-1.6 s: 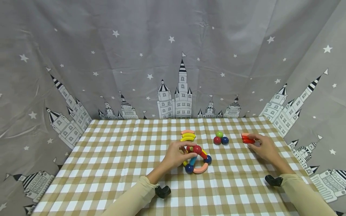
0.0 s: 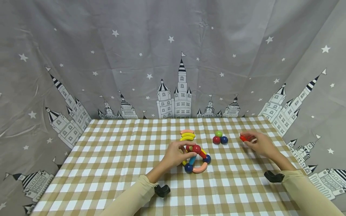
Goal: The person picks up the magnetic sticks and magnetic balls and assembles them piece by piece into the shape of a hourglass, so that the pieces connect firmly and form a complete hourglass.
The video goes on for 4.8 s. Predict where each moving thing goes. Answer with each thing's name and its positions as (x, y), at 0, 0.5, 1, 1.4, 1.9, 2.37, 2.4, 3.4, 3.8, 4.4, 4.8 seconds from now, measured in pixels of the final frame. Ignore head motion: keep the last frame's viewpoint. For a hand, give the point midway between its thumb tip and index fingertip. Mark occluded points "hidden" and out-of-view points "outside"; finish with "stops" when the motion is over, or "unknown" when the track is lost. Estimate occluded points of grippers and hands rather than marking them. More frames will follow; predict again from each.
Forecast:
red magnetic stick: (244, 139) (235, 137) (219, 137) (204, 141) (197, 144) stops
right hand: (236, 138) (227, 136) (212, 136) (197, 140) (189, 143) (188, 142) (188, 142) (222, 136) (234, 135) (238, 136) (236, 138)

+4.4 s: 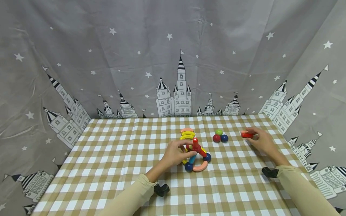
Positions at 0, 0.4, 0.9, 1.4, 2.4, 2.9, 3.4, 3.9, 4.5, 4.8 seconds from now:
red magnetic stick: (248, 136) (246, 138) (246, 138) (245, 137) (221, 137) (208, 142) (204, 143) stops
right hand: (239, 134) (237, 136) (236, 137) (236, 135) (214, 137) (202, 141) (198, 142) (197, 141) (200, 139) (208, 137)

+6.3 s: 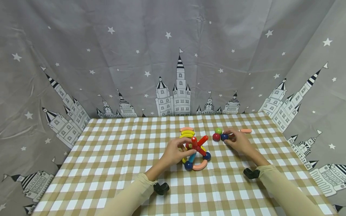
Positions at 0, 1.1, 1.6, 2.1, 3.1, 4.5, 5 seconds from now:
dark blue magnetic ball: (224, 137) (226, 134) (218, 131) (209, 134) (206, 134) stops
right hand: (218, 136) (219, 134) (212, 132) (204, 135) (201, 134) stops

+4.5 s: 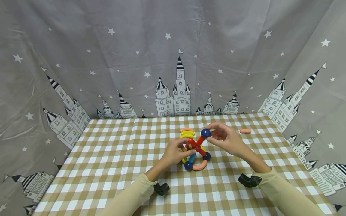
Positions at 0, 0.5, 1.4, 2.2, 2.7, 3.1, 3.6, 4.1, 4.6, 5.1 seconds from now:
dark blue magnetic ball: (205, 133) (206, 133) (205, 133) (205, 133) (206, 133) (209, 135) (208, 135) (207, 134) (208, 135) (212, 137)
left hand: (189, 146) (189, 146) (189, 147) (189, 147) (188, 147) (191, 148) (191, 148) (185, 146) (181, 146) (180, 145)
right hand: (200, 134) (200, 135) (201, 134) (201, 134) (202, 138) (195, 148) (193, 146) (190, 145) (191, 146) (193, 147)

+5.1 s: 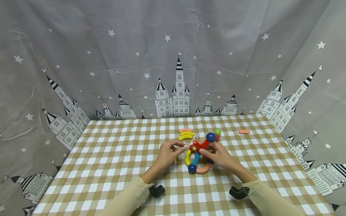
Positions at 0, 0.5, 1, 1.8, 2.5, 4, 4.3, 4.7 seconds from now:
multicolored magnetic ring and pyramid assembly: (199, 158) (212, 160) (221, 163) (221, 163) (221, 163) (214, 154) stops
red magnetic stick: (197, 145) (211, 146) (221, 149) (221, 149) (221, 149) (213, 141) stops
red magnetic stick: (205, 144) (220, 146) (229, 149) (230, 150) (230, 149) (221, 139) stops
dark blue magnetic ball: (211, 137) (227, 140) (237, 142) (238, 143) (237, 142) (228, 133) stops
left hand: (179, 146) (184, 143) (201, 138) (213, 139) (209, 138) (207, 135) (207, 137) (208, 138)
right hand: (193, 147) (206, 149) (215, 150) (216, 150) (216, 151) (208, 142) stops

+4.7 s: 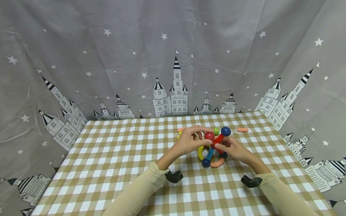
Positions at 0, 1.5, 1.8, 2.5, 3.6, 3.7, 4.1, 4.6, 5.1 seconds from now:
yellow curved magnetic stick: (179, 136) (179, 136) (179, 136) (179, 136) (186, 139) (187, 140) (188, 140) (189, 136) (201, 128)
left hand: (206, 136) (206, 136) (204, 135) (178, 132) (178, 138) (179, 138) (182, 139) (183, 135) (195, 127)

